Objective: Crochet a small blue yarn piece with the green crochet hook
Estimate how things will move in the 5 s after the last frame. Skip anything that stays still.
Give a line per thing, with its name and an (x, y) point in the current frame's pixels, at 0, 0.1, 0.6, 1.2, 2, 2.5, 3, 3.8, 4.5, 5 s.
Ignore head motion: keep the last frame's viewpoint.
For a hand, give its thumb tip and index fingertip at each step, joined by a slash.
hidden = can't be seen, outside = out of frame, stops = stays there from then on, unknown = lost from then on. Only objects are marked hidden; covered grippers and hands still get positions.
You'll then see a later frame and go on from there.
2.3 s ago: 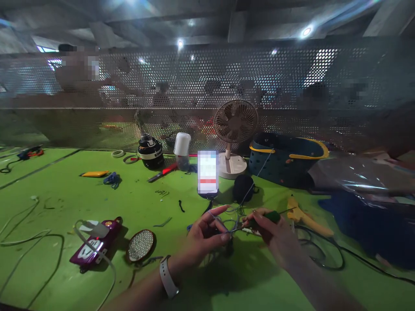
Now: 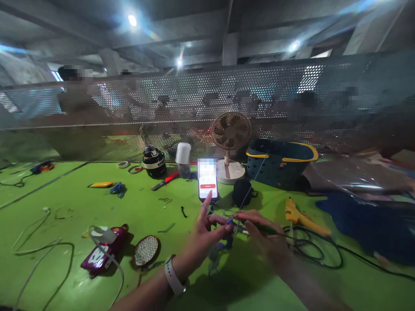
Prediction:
green crochet hook: (261, 228) (261, 228) (254, 235) (263, 215) (268, 212) (270, 212) (268, 214) (256, 223) (266, 224) (254, 227)
small blue crocheted yarn piece: (225, 237) (225, 236) (228, 231) (241, 225) (248, 226) (252, 225) (249, 225) (239, 223) (233, 237) (224, 249)
left hand: (232, 226)/(209, 192) (232, 225)/(209, 191) (232, 222)/(206, 190) (230, 221)/(220, 198) (222, 205)/(220, 197) (224, 199)/(227, 184) (186, 210)/(221, 189) (244, 222)/(225, 193) (237, 232)/(237, 207) (226, 254)/(238, 217)
right hand: (242, 223)/(237, 218) (245, 220)/(239, 217) (241, 228)/(235, 220) (252, 208)/(246, 208) (257, 205)/(253, 205) (257, 204)/(254, 204) (257, 203)/(250, 204) (248, 222)/(243, 214) (254, 220)/(249, 221) (245, 226)/(244, 234)

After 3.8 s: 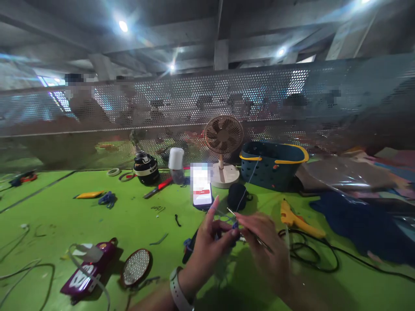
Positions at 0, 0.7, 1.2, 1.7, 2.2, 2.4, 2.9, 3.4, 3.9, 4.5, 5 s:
green crochet hook: (250, 232) (260, 232) (249, 236) (245, 239) (241, 241) (249, 235) (243, 247) (245, 239) (246, 237) (244, 239) (248, 233)
small blue crocheted yarn piece: (233, 232) (227, 248) (218, 262) (210, 255) (218, 249) (215, 253) (221, 244) (217, 249) (219, 244) stops
left hand: (238, 231)/(219, 199) (231, 242)/(231, 214) (220, 268)/(232, 225) (224, 240)/(221, 210) (219, 247)/(224, 216) (217, 248)/(225, 219) (230, 243)/(225, 214) (229, 238)/(222, 214) (228, 236)/(221, 213) (223, 238)/(220, 212) (220, 233)/(220, 214)
right hand: (242, 230)/(237, 222) (248, 229)/(243, 230) (239, 236)/(238, 244) (227, 246)/(219, 245) (232, 250)/(223, 248) (236, 236)/(233, 237) (232, 243)/(227, 236) (231, 237)/(229, 234) (232, 235)/(229, 232) (236, 240)/(230, 236) (240, 236)/(238, 234)

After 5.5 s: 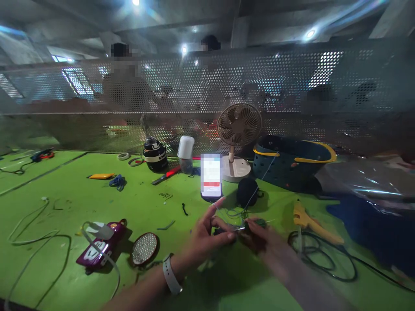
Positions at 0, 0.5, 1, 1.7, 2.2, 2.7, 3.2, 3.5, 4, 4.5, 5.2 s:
green crochet hook: (255, 225) (260, 242) (265, 232) (266, 232) (267, 232) (265, 230) (264, 228) (264, 228) (255, 248) (260, 224) (261, 229)
small blue crocheted yarn piece: (231, 235) (236, 245) (227, 240) (236, 237) (234, 247) (230, 250) (225, 248) (225, 248) (232, 245) (228, 250) (230, 236)
left hand: (237, 236)/(227, 201) (238, 239)/(222, 204) (227, 236)/(227, 205) (243, 242)/(227, 203) (233, 245)/(235, 208) (230, 245)/(236, 211) (226, 241)/(234, 210) (226, 241)/(234, 211) (234, 238)/(234, 206) (230, 241)/(237, 212) (234, 227)/(230, 205)
right hand: (249, 222)/(248, 221) (248, 242)/(240, 238) (255, 232)/(256, 232) (250, 240)/(238, 232) (256, 230)/(255, 229) (255, 228)/(254, 228) (255, 228)/(253, 227) (254, 226)/(252, 228) (247, 247)/(232, 244) (253, 224)/(252, 223) (247, 224)/(243, 223)

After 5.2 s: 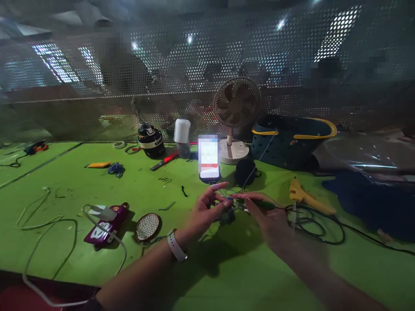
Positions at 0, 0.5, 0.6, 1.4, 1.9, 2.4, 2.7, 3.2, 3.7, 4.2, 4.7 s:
green crochet hook: (257, 202) (253, 215) (255, 214) (262, 190) (249, 181) (254, 183) (261, 178) (269, 171) (249, 185) (266, 178) (268, 169)
small blue crocheted yarn piece: (228, 211) (227, 211) (227, 212) (228, 201) (225, 189) (227, 193) (224, 194) (224, 194) (228, 191) (225, 198) (225, 197)
left hand: (231, 202)/(227, 183) (232, 204)/(225, 181) (232, 203)/(226, 181) (238, 186)/(232, 169) (231, 177)/(223, 162) (230, 180)/(228, 165) (228, 178)/(227, 163) (229, 180)/(229, 165) (234, 180)/(226, 164) (228, 183)/(230, 167) (228, 185)/(231, 168)
right hand: (243, 199)/(240, 198) (239, 211)/(232, 209) (239, 209)/(234, 206) (244, 187)/(243, 185) (236, 179)/(233, 176) (238, 181)/(235, 177) (244, 178)/(243, 176) (252, 175)/(253, 170) (239, 181)/(238, 177) (247, 179)/(246, 178) (257, 174)/(256, 170)

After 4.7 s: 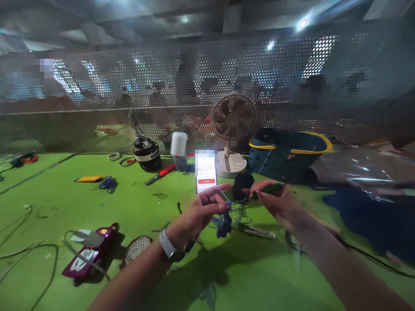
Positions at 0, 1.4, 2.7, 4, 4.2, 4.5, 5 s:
green crochet hook: (268, 189) (249, 214) (262, 203) (262, 204) (262, 204) (262, 205) (264, 203)
small blue crocheted yarn piece: (224, 220) (231, 215) (233, 215) (232, 214) (231, 215) (230, 215) (233, 211)
left hand: (227, 207)/(229, 186) (238, 209)/(228, 184) (239, 212)/(229, 182) (238, 210)/(228, 186) (237, 208)/(228, 186) stops
right hand: (257, 194)/(256, 190) (239, 207)/(233, 201) (240, 198)/(238, 197) (241, 201)/(237, 199) (241, 201)/(238, 199) (240, 202)/(238, 200) (243, 199)/(241, 197)

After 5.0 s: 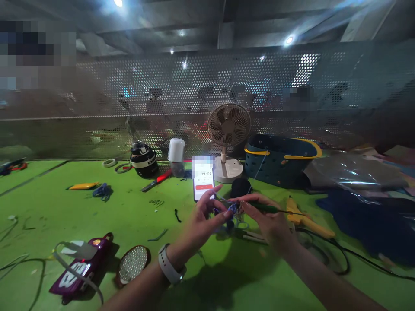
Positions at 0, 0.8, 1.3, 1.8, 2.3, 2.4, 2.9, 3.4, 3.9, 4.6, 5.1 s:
green crochet hook: (261, 207) (266, 206) (250, 230) (257, 220) (262, 216) (263, 213) (244, 219) (268, 215) (254, 206) (271, 212) (254, 204)
small blue crocheted yarn piece: (231, 216) (225, 222) (220, 221) (215, 232) (225, 226) (225, 227) (224, 233) (218, 230) (226, 217) (223, 236) (229, 230)
left hand: (232, 212)/(222, 185) (228, 223)/(227, 184) (231, 216)/(224, 183) (225, 224)/(228, 194) (234, 225)/(228, 188) (234, 223)/(227, 187) (233, 214)/(220, 186) (225, 214)/(223, 188) (232, 215)/(222, 187) (230, 221)/(231, 196) (234, 220)/(224, 188)
right hand: (240, 204)/(238, 202) (250, 205)/(247, 210) (235, 219)/(227, 219) (242, 223)/(235, 222) (238, 211)/(236, 211) (239, 212)/(236, 211) (236, 216)/(229, 213) (246, 216)/(242, 214) (240, 201)/(237, 203) (247, 214)/(243, 214) (242, 200)/(239, 203)

